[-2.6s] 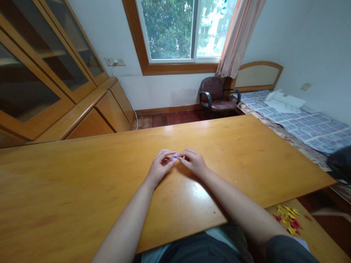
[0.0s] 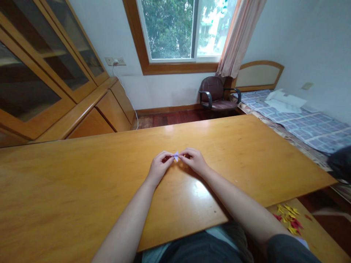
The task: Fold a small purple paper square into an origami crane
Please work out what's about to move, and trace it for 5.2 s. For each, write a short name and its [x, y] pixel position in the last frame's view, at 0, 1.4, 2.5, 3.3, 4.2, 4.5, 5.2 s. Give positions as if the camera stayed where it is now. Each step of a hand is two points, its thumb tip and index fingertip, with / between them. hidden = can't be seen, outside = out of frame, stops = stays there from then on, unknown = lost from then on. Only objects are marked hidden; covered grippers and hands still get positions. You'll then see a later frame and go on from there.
small purple origami paper: [177, 156] [176, 156] [176, 157] [177, 155] [185, 146] [182, 150] [176, 156]
right hand: [179, 156]/[179, 158] [179, 157]/[178, 157] [180, 157]/[178, 158] [181, 157]/[180, 158] [187, 148]/[186, 149] [184, 151]/[184, 152] [181, 157]/[179, 159]

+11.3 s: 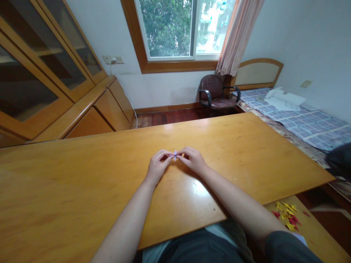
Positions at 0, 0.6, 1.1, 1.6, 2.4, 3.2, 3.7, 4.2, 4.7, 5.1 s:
small purple origami paper: [175, 155] [175, 154] [175, 154] [175, 154] [174, 154] [175, 154] [175, 153] [175, 153] [174, 152] [177, 148]
right hand: [178, 157]/[177, 157] [178, 156]/[178, 157] [178, 156]/[177, 156] [179, 156]/[177, 156] [178, 156]/[176, 156] [178, 156]/[176, 156] [179, 155]/[178, 155] [179, 155]/[178, 155] [179, 155]/[177, 155] [181, 151]/[180, 151]

